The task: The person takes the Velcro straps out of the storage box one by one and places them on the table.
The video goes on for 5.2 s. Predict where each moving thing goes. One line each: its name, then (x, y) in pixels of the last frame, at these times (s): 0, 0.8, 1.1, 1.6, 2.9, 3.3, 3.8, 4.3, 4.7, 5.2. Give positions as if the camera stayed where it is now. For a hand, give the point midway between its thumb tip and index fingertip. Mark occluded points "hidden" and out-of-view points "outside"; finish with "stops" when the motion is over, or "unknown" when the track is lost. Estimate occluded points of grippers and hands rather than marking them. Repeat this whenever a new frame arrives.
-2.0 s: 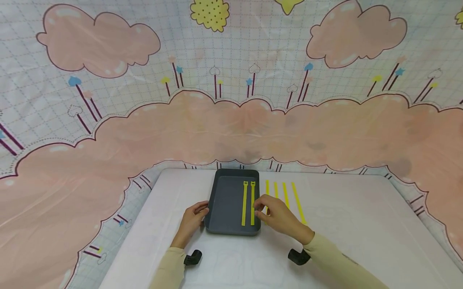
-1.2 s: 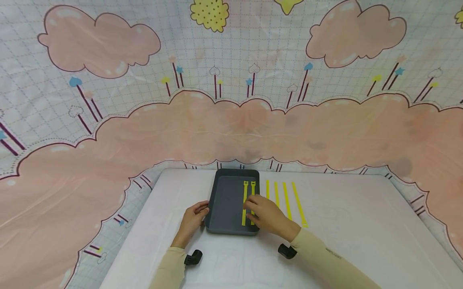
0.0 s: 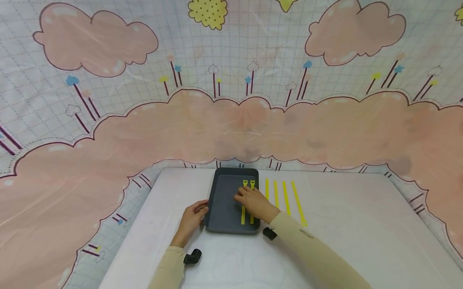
yellow Velcro strap: (244, 202) (243, 203) (242, 203) (239, 202) (240, 199) (243, 197) (248, 195) (255, 196) (265, 196) (279, 197)
right hand: (234, 201) (234, 202) (234, 202) (232, 200) (234, 199) (238, 197) (242, 192) (250, 193) (260, 193) (275, 193)

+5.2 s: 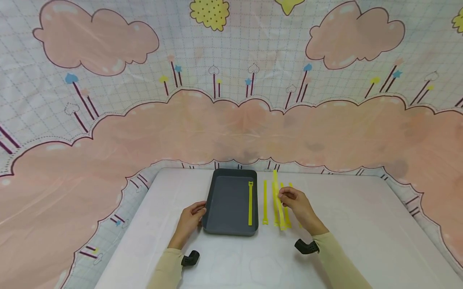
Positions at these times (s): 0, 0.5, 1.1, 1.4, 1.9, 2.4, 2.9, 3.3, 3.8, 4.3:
yellow Velcro strap: (278, 199) (291, 199) (305, 199) (309, 200) (308, 201) (307, 203) stops
right hand: (273, 194) (286, 195) (301, 193) (304, 193) (303, 196) (303, 198) (303, 197) (301, 198) (293, 197) (286, 199)

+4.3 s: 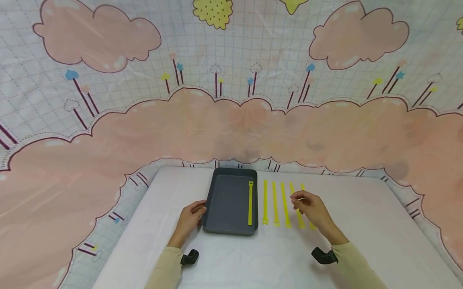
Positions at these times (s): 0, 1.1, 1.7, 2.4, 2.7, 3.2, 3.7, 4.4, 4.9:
right hand: (286, 199) (263, 207) (249, 207) (240, 212) (240, 210) (239, 205) stops

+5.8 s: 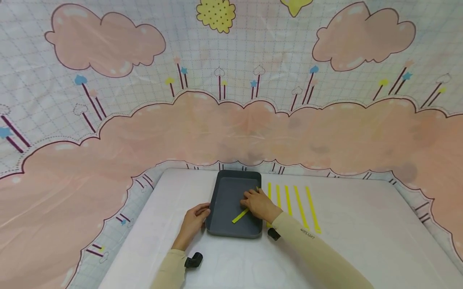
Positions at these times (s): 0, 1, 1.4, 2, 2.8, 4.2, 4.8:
yellow Velcro strap: (249, 207) (243, 202) (244, 201) (250, 200) (264, 197) (301, 202) (315, 203)
right hand: (240, 206) (236, 202) (237, 202) (244, 194) (259, 192) (295, 195) (310, 196)

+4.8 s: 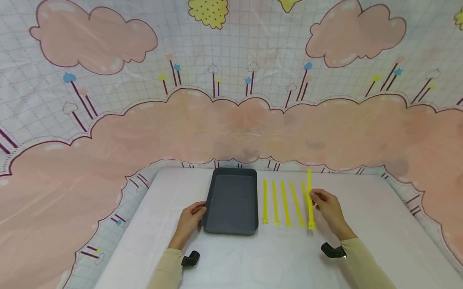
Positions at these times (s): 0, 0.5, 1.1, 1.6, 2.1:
yellow Velcro strap: (310, 199) (318, 199) (318, 202) (317, 204) (318, 206)
right hand: (305, 192) (312, 192) (312, 196) stops

